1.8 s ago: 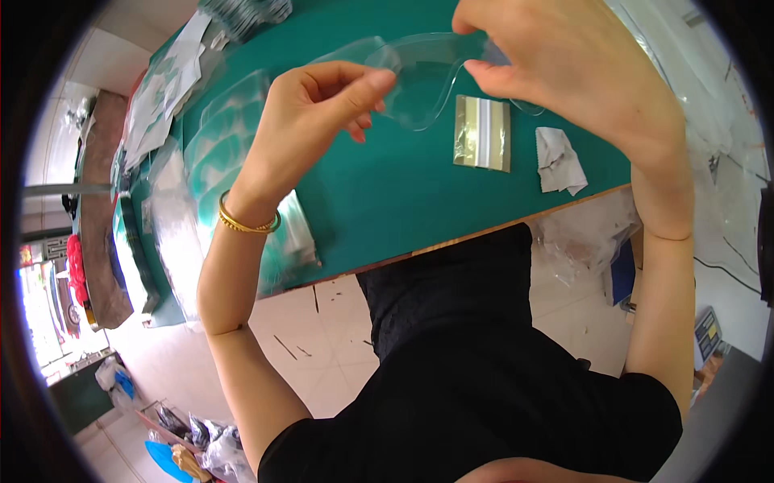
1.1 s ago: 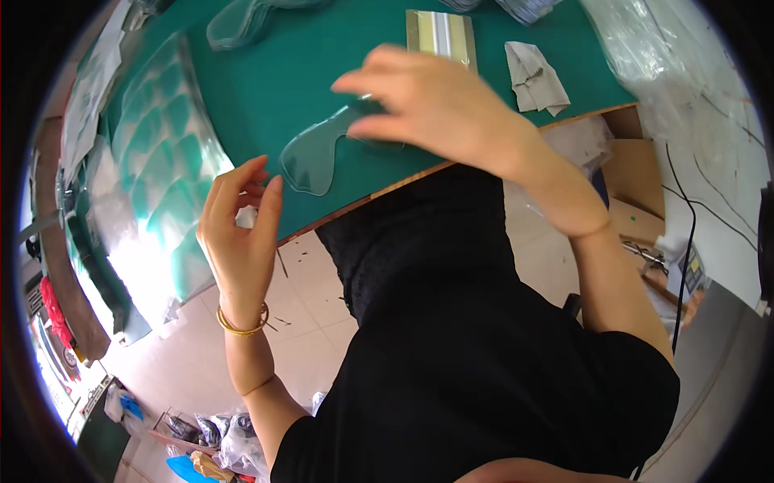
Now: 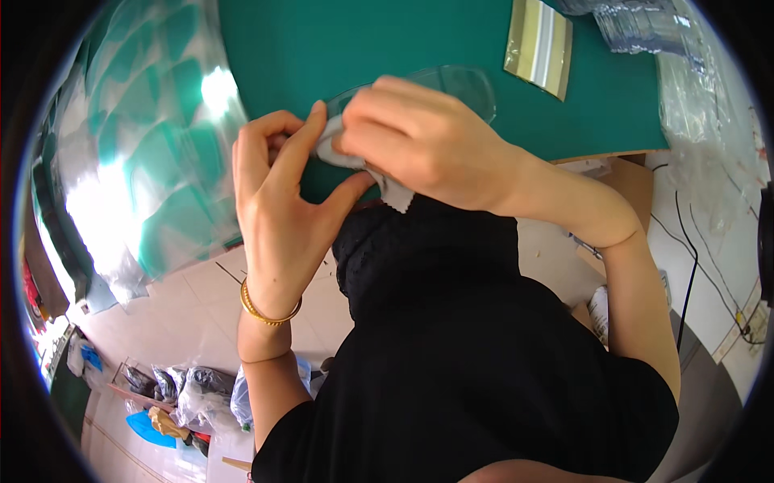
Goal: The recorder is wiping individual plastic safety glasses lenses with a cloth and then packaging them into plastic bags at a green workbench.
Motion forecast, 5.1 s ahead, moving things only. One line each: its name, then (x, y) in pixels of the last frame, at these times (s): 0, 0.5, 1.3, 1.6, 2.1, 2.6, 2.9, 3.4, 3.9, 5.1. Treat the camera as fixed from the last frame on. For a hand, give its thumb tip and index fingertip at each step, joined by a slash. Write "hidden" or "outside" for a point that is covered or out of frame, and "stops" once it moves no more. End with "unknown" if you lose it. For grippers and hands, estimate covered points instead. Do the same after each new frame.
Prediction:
white wiping cloth: (363, 159) (501, 139) (608, 94) stops
lens-shaped protective film: hidden hidden hidden (83, 125) (57, 141) (139, 135) (266, 146) (474, 199) (415, 101) hidden
clear backing sheet with film cutouts: (151, 145) (151, 145) (176, 124) (153, 138) (150, 162) (164, 105) stops
left hand: (356, 178)/(323, 114) (361, 168)/(321, 106) (98, 155)/(99, 145) (91, 135)/(90, 128) (73, 134)/(81, 113) (73, 153)/(62, 147) unknown
right hand: (372, 144)/(367, 135) (502, 116)/(513, 114) outside (115, 86)/(112, 94) (60, 129)/(74, 108) unknown

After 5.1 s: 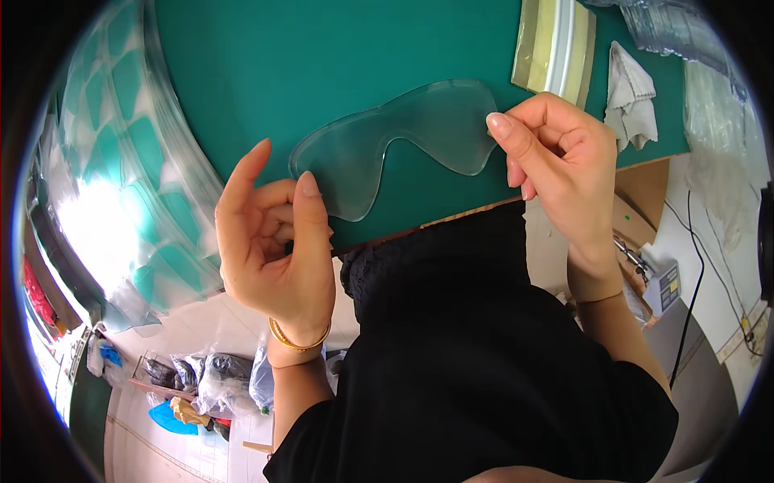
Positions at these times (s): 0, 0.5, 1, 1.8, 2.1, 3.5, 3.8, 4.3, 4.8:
clear goggle lens: (392, 126) (392, 126) (392, 126) (392, 126) (392, 126) (392, 126) (392, 126) (392, 126) (382, 68)
gold and white scraper card: (554, 48) (554, 48) (560, 52) (527, 95) (509, 107) (344, 113) (373, 106) (539, 14) (537, 12)
lens-shaped protective film: hidden (396, 126) (392, 122) (385, 119) (376, 119) (333, 178) (333, 178) (333, 178) (385, 69)

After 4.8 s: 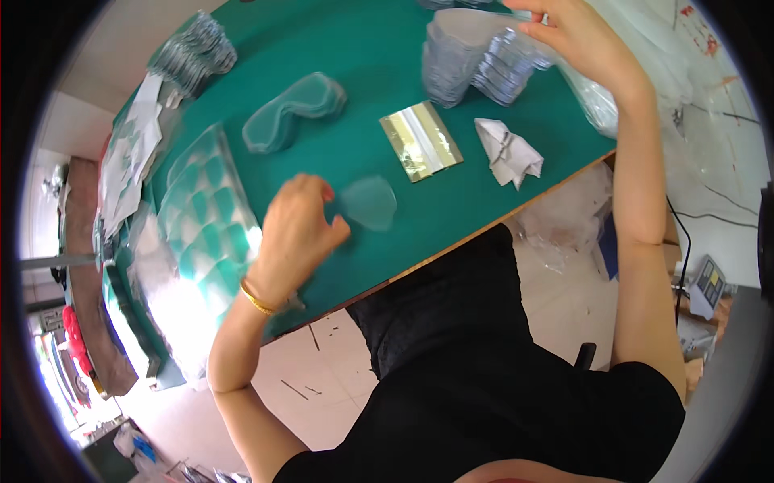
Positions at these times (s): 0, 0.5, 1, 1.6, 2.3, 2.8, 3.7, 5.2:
clear goggle lens: (353, 200) (287, 102) (285, 106) (285, 106) (285, 106) (285, 106) (285, 106) hidden
clear goggle lens: (490, 27) (480, 25) (349, 225) (359, 230) stops
white wiping cloth: (509, 153) (509, 153) (509, 153) (322, 276) (433, 210) (492, 152) stops
lens-shaped protective film: (353, 200) (287, 102) hidden hidden hidden hidden hidden hidden
lens-shaped protective film: hidden hidden hidden hidden hidden hidden (175, 231) (177, 264)
clear backing sheet with film cutouts: (203, 223) (203, 223) (203, 223) (203, 223) (203, 223) (203, 223) (223, 259) (241, 251)
left hand: (333, 213)/(324, 194) (263, 109)/(252, 88) (314, 264)/(299, 237) (345, 289)/(313, 253) (344, 288)/(309, 255) (205, 308)/(179, 307) (160, 242)/(164, 236) (147, 283)/(161, 249)
right hand: (534, 22)/(531, 6) (512, 26)/(508, 8) (386, 195)/(383, 178) (358, 266)/(339, 262) (458, 199)/(454, 191) (483, 121)/(471, 99) (244, 277)/(222, 266) (204, 257)/(190, 244)

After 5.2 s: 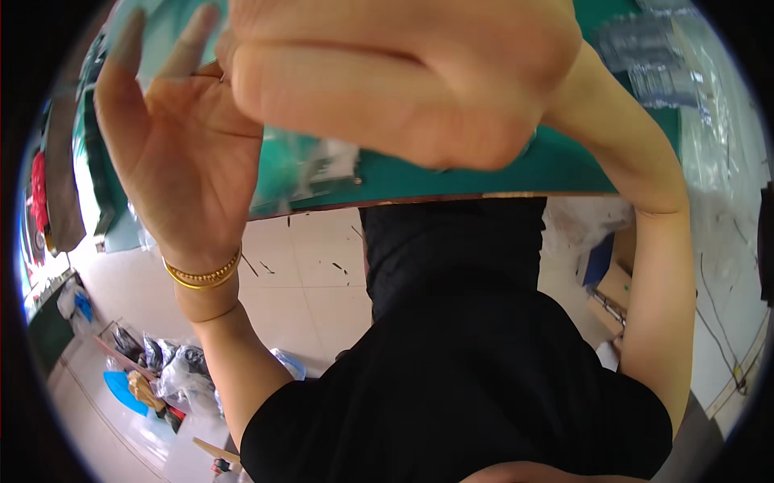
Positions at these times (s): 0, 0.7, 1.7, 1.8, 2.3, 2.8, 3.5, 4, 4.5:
lens-shaped protective film: (193, 42) (374, 39) (334, 40) (329, 40) (322, 43) (293, 112) (494, 164) (465, 121) (465, 120)
left hand: (110, 91)/(171, 16) (356, 103)/(379, 78) (280, 168)/(303, 163) (276, 168)/(300, 162) (270, 176)/(293, 169) (300, 187)/(306, 178) (415, 187)/(425, 169) (394, 147)/(373, 106) (394, 144)/(372, 102)
right hand: (270, 39)/outside (586, 131)/(556, 71) (528, 196)/(531, 160) (535, 205)/(546, 178) (543, 262)/(541, 223) (545, 296)/(540, 266) (563, 150)/(561, 158) (530, 121)/(530, 131) (530, 119)/(530, 135)

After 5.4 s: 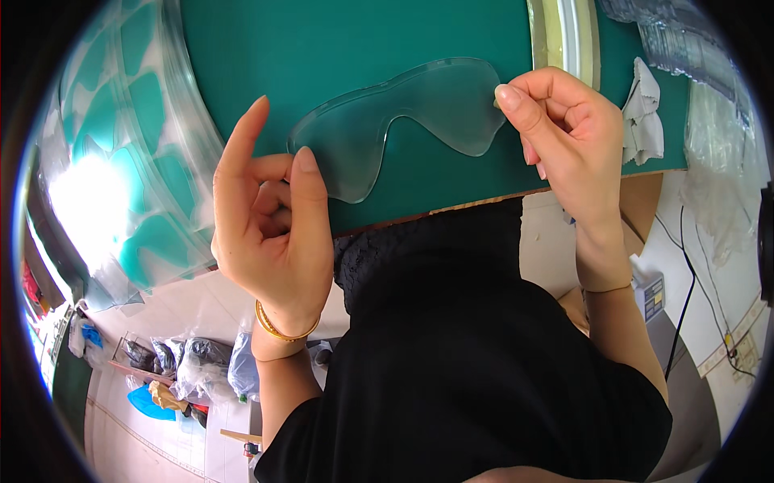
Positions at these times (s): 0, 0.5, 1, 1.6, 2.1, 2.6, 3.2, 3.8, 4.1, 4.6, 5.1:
white wiping cloth: (642, 114) (642, 114) (642, 114) (642, 114) (642, 114) (642, 114) (642, 114) (642, 114) (642, 114) (642, 114) (550, 122)
gold and white scraper card: (565, 39) (565, 39) (577, 63) (574, 89) (505, 81) (421, 68) (409, 63) (580, 34) stops
lens-shaped protective film: (397, 105) (397, 103) (398, 98) (396, 96) (405, 123) (353, 135) (347, 131) (347, 131) (403, 94) hidden hidden
left hand: (304, 156)/(258, 109) (307, 156)/(266, 105) (304, 150)/(264, 99) (301, 147)/(262, 98) (349, 141)/(275, 58) (314, 152)/(240, 90) (302, 190)/(257, 128) (249, 201)/(224, 143) (376, 121)/(368, 73) unknown
right hand: (499, 92)/(501, 101) (543, 65)/(558, 67) (568, 47)/(602, 25) (573, 106)/(617, 64) (523, 98)/(556, 63) (448, 97)/(487, 49) (416, 82)/(450, 28) (576, 46)/(575, 6) (733, 109)/(722, 90) unknown

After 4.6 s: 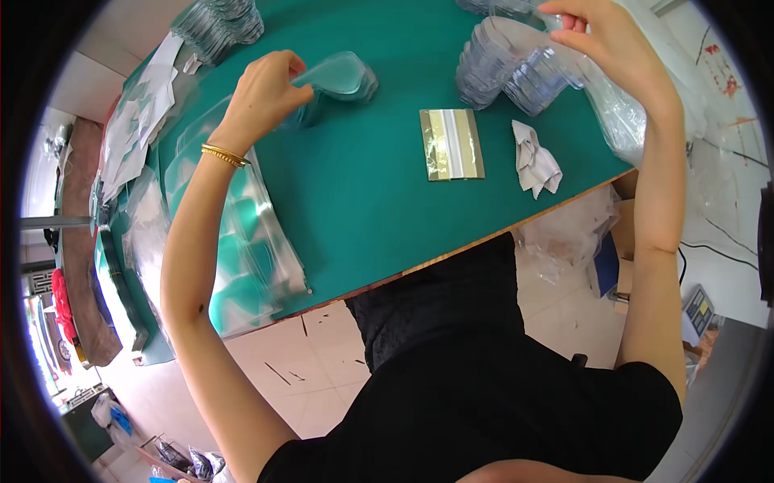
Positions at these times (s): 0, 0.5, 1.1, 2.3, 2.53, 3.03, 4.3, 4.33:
clear goggle lens: (532, 39) (381, 213) stops
white wiping cloth: (536, 161) (452, 201) (342, 257) (538, 159) stops
lens-shaped protective film: hidden hidden hidden (243, 243) (236, 240) (216, 250) (445, 262) (448, 261)
clear backing sheet with film cutouts: (242, 235) (242, 235) (242, 235) (242, 235) (229, 247) (224, 263) (243, 239) (243, 239)
left hand: (308, 85)/(299, 66) (334, 241)/(318, 198) (354, 274)/(330, 229) (202, 271)/(178, 266) (194, 255)/(192, 254) (184, 258)/(183, 254) (362, 293)/(349, 282) (366, 293)/(353, 282)
right hand: (558, 42)/(555, 25) (480, 148)/(476, 122) (371, 257)/(358, 251) (505, 130)/(494, 113) (250, 197)/(245, 189) (182, 243)/(186, 235) (463, 232)/(455, 203) (465, 233)/(459, 208)

